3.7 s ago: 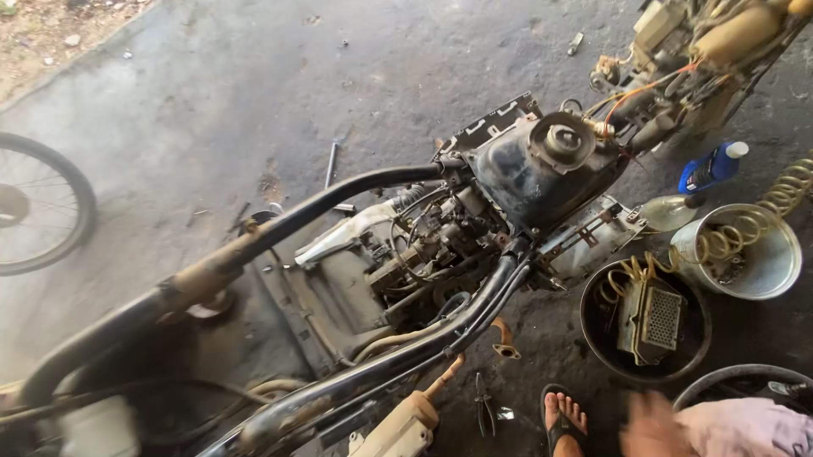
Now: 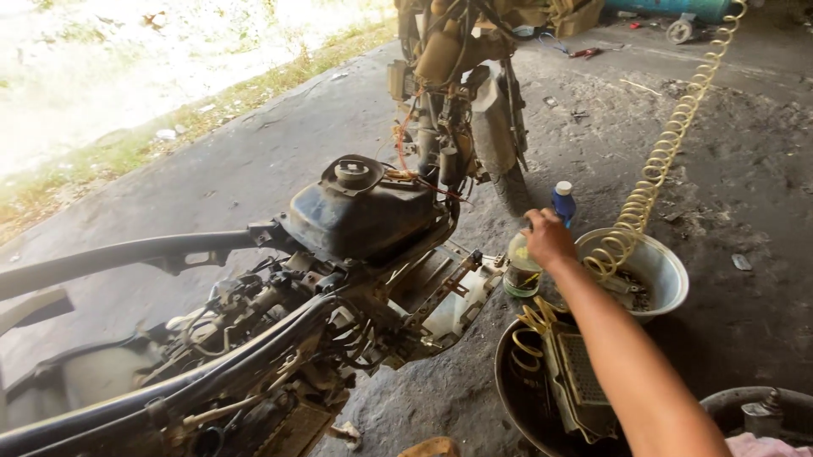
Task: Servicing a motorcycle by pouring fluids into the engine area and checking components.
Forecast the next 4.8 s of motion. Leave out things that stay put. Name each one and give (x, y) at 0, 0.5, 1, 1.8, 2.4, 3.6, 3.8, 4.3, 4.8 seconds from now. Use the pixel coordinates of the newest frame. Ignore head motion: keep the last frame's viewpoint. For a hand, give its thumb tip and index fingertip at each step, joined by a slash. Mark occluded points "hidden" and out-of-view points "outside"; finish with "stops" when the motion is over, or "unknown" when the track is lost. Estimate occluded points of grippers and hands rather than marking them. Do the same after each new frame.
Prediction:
clear plastic bottle with dark label: (523, 263) (564, 238) outside outside outside outside outside outside outside
black bottle cap: hidden (601, 166) (401, 341) (258, 431) (249, 442) outside outside hidden hidden
right hand: (521, 232)/(526, 215) (564, 189)/(589, 166) (333, 440)/(324, 379) outside outside outside outside outside outside

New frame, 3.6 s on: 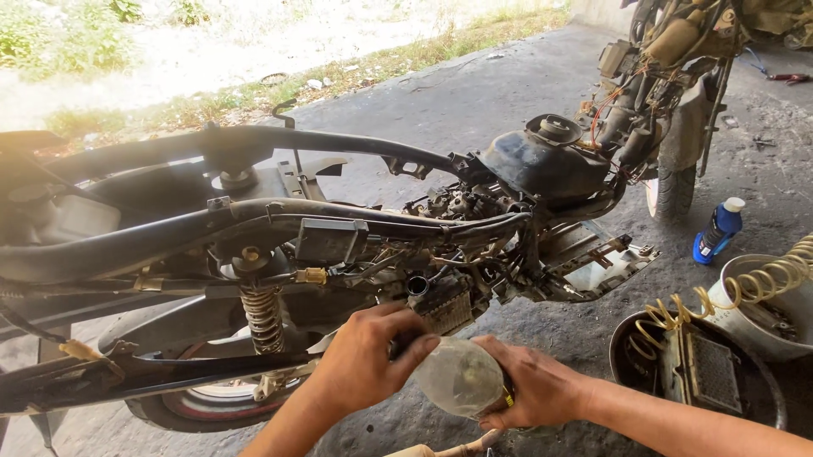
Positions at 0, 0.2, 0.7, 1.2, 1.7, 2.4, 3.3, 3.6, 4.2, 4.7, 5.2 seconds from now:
clear plastic bottle with dark label: (476, 385) (476, 384) (478, 379) (482, 379) (485, 357) (510, 314) (522, 305) (524, 305) stops
left hand: (430, 343)/(424, 337) (418, 337)/(415, 333) (416, 333)/(394, 344) (413, 326)/(387, 347) (387, 306)/(387, 315) (391, 325)/(415, 267) (388, 324)/(418, 274) (389, 324)/(418, 275) (391, 324)/(419, 274) stops
right hand: (485, 426)/(465, 346) (482, 426)/(464, 348) (486, 420)/(470, 341) (487, 421)/(475, 337) (491, 402)/(489, 317) (515, 354)/(517, 274) (520, 339)/(511, 263) (524, 339)/(514, 263) (525, 340)/(513, 261) (527, 343)/(516, 263) (525, 340)/(509, 259)

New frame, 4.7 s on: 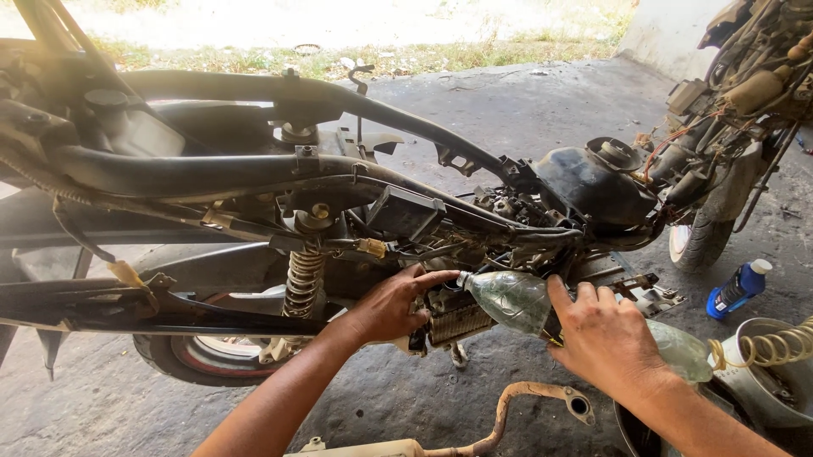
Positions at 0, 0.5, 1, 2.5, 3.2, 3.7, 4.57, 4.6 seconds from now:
clear plastic bottle with dark label: (563, 317) (568, 318) (571, 318) (575, 316) stops

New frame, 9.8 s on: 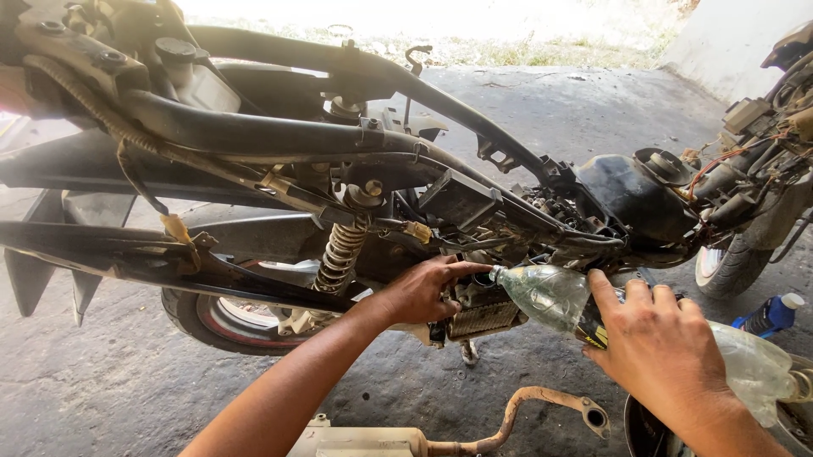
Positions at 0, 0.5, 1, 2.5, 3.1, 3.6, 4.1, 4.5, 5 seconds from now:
clear plastic bottle with dark label: (617, 321) (619, 320) (622, 319) (625, 319) (629, 318) (627, 318) (625, 319) (625, 318) (610, 340)
left hand: (450, 310)/(494, 265) (454, 309)/(495, 265) (456, 311)/(495, 264) (455, 312)/(495, 266) (456, 313)/(496, 267) (458, 314)/(495, 269) (458, 316)/(495, 270) (457, 313)/(495, 268) (479, 302)/(496, 269)

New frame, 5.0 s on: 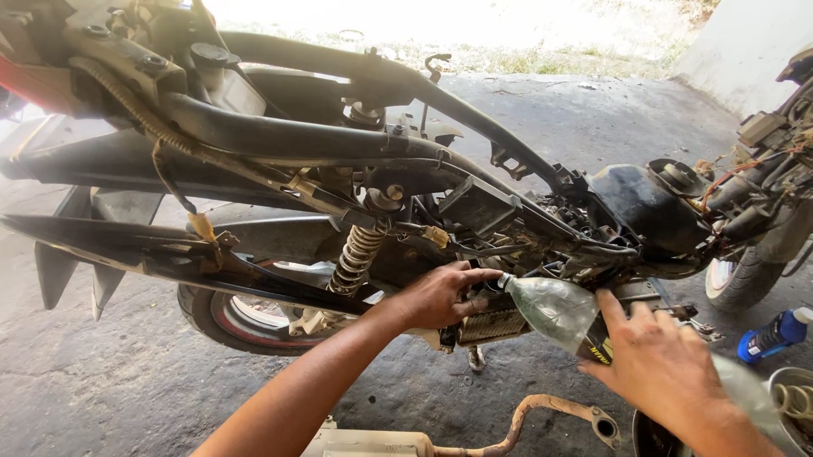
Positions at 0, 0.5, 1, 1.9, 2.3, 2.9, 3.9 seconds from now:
clear plastic bottle with dark label: (616, 347) (555, 390) (544, 387) (550, 389) (549, 396) (553, 404) (559, 384)
black bottle cap: hidden hidden hidden (479, 326) (478, 319) (476, 325) (491, 296)
left hand: (486, 305)/(503, 274) (494, 285)/(504, 266) (517, 308)/(512, 291) (506, 300)/(480, 318) (498, 304)/(490, 308) (487, 315)/(491, 311) (485, 325)/(486, 320)
right hand: (587, 367)/(607, 283) (548, 403)/(555, 344) (533, 406)/(537, 346) (531, 408)/(550, 339) (530, 412)/(550, 345) (536, 418)/(541, 356) (535, 397)/(557, 336)

